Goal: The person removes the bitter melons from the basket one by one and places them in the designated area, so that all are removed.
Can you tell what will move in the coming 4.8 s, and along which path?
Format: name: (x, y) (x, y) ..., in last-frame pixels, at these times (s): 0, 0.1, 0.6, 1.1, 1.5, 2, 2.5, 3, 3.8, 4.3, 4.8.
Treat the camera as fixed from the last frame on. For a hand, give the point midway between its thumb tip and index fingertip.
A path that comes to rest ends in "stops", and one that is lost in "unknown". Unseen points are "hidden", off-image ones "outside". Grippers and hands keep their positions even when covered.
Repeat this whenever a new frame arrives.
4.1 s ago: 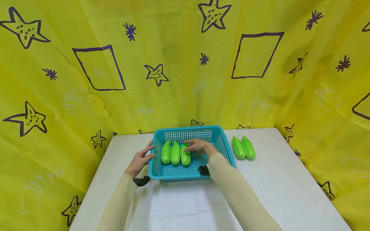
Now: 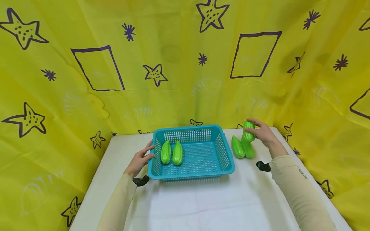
green bitter melon: (249, 131) (253, 132) (262, 140) (259, 147) stops
right hand: (249, 124) (252, 125) (261, 135) (258, 142) (258, 143) (257, 143) (256, 141) (255, 133) (240, 123) (224, 122) (211, 124)

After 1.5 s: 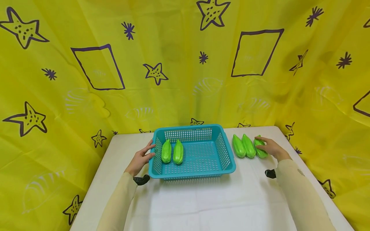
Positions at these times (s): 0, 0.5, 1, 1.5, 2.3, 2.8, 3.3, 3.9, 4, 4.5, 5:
right hand: (259, 142) (258, 142) (257, 140) (256, 133) (241, 123) (225, 121) (212, 123) (200, 128) (198, 129) (193, 134) (187, 143)

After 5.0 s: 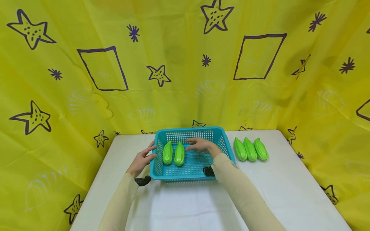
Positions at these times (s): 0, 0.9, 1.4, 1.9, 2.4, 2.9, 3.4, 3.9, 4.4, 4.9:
green bitter melon: (180, 155) (180, 155) (179, 155) (181, 154) (185, 153) (185, 152) (185, 147) (190, 138) (204, 135) (228, 144)
right hand: (189, 145) (183, 148) (180, 149) (180, 151) (182, 150) (183, 149) (184, 143) (188, 134) (203, 130) (228, 139)

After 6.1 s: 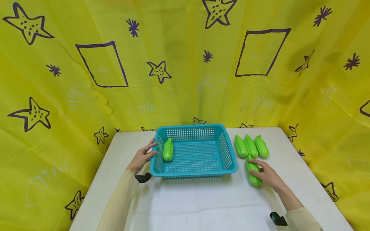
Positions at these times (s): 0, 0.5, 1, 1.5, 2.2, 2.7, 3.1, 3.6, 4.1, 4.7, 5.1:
right hand: (251, 167) (251, 166) (250, 166) (252, 164) (252, 143) (232, 130) (224, 129) (217, 126) (210, 126) (198, 124) (188, 127)

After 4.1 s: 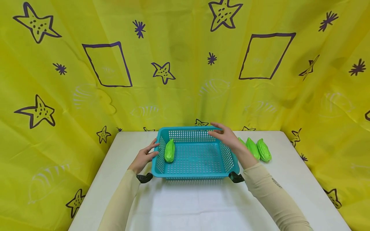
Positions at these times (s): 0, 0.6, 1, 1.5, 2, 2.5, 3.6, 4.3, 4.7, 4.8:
right hand: (213, 128) (200, 126) (190, 128) (180, 133) (176, 138) (173, 142) (169, 147) (171, 148) stops

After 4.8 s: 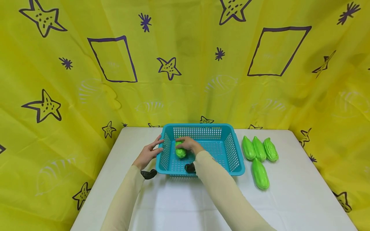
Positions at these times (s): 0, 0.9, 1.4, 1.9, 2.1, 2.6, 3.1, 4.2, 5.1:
green bitter melon: (180, 149) (187, 143) (193, 135) (206, 138) (214, 140) (240, 154) (267, 165) (276, 174) (274, 176)
right hand: (178, 144) (185, 139) (191, 131) (204, 133) (213, 135) (240, 148) (266, 160) (276, 169) (273, 171)

